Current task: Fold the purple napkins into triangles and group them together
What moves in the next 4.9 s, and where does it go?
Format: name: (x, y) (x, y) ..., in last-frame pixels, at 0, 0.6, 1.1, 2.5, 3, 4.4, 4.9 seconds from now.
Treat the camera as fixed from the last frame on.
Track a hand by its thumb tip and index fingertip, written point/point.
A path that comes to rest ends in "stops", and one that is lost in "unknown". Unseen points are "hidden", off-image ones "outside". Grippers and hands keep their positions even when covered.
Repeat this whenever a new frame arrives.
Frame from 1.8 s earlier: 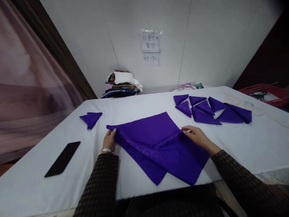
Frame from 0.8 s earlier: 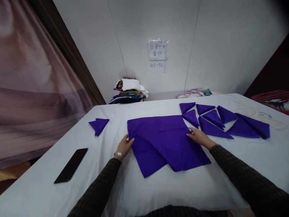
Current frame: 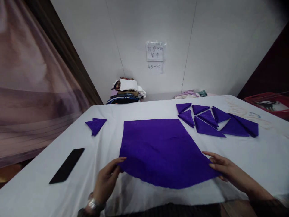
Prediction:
purple cloth napkin: (162, 151) (150, 105) (156, 119) (154, 146) (152, 148) (149, 148) (150, 141)
left hand: (121, 165)/(125, 160) (105, 84)/(106, 84) (101, 135)/(103, 133) (122, 136)/(121, 141) (122, 136)/(120, 138) (122, 134)/(120, 134) (144, 159)/(145, 147)
right hand: (209, 165)/(201, 153) (194, 90)/(195, 85) (209, 126)/(206, 122) (176, 125)/(181, 129) (174, 124)/(176, 126) (177, 124)/(177, 122) (137, 166)/(138, 149)

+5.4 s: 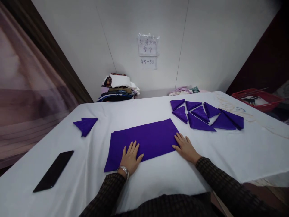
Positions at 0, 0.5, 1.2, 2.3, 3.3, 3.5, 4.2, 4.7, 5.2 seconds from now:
left hand: (142, 154)/(140, 144) (168, 150)/(163, 140) (112, 158)/(104, 154) (113, 137)/(113, 139) (133, 143)/(129, 136) (133, 143)/(129, 136) unknown

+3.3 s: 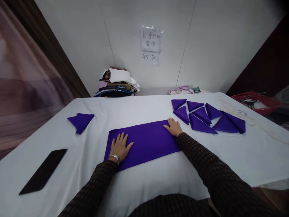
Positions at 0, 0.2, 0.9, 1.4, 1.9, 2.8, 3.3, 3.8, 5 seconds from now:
purple cloth napkin: (144, 143) (145, 143) (145, 143) (147, 144) (147, 145) (142, 137) (144, 137) (146, 138) (146, 138)
right hand: (164, 125)/(167, 120) (168, 124)/(172, 119) (156, 151)/(156, 138) (180, 141)/(180, 133) (183, 145)/(182, 138) (180, 129)/(178, 124) (145, 163)/(143, 148) (180, 135)/(182, 128) (149, 164)/(145, 151)

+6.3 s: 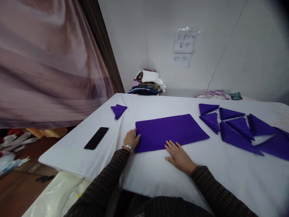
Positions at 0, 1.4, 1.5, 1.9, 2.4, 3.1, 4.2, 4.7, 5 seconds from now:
purple cloth napkin: (169, 132) (173, 135) (173, 135) (173, 135) (173, 135) (167, 135) (179, 139) (182, 138) (183, 139)
left hand: (139, 134)/(136, 129) (166, 149)/(162, 136) (180, 145)/(175, 133) (192, 137)/(187, 129) (138, 152)/(134, 144) (137, 152)/(141, 150) (159, 124)/(161, 133) (162, 134)/(158, 137) (161, 133)/(159, 137)
right hand: (166, 158)/(164, 146) (203, 145)/(203, 136) unknown

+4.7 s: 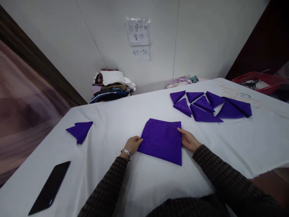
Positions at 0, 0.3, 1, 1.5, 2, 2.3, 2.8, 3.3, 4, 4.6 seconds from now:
left hand: (143, 139)/(140, 144) (142, 138)/(141, 143) (142, 139)/(142, 141) (142, 139)/(142, 140) (143, 140)/(142, 136) stops
right hand: (177, 129)/(174, 128) (178, 129)/(175, 123) (180, 131)/(180, 122) (180, 131)/(181, 123) (172, 131)/(170, 126) (147, 147)/(141, 135) (150, 132)/(150, 123) (151, 131)/(152, 122) (164, 140)/(162, 129) (180, 122)/(180, 122)

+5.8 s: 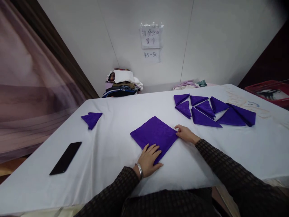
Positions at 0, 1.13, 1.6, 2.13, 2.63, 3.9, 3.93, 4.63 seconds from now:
left hand: (161, 164)/(162, 151) (150, 131)/(144, 125) stops
right hand: (178, 134)/(175, 130) (150, 155)/(147, 144) (156, 129)/(159, 121) (150, 126)/(154, 118) (162, 124)/(164, 118) (155, 150)/(154, 137) (155, 150)/(154, 137) unknown

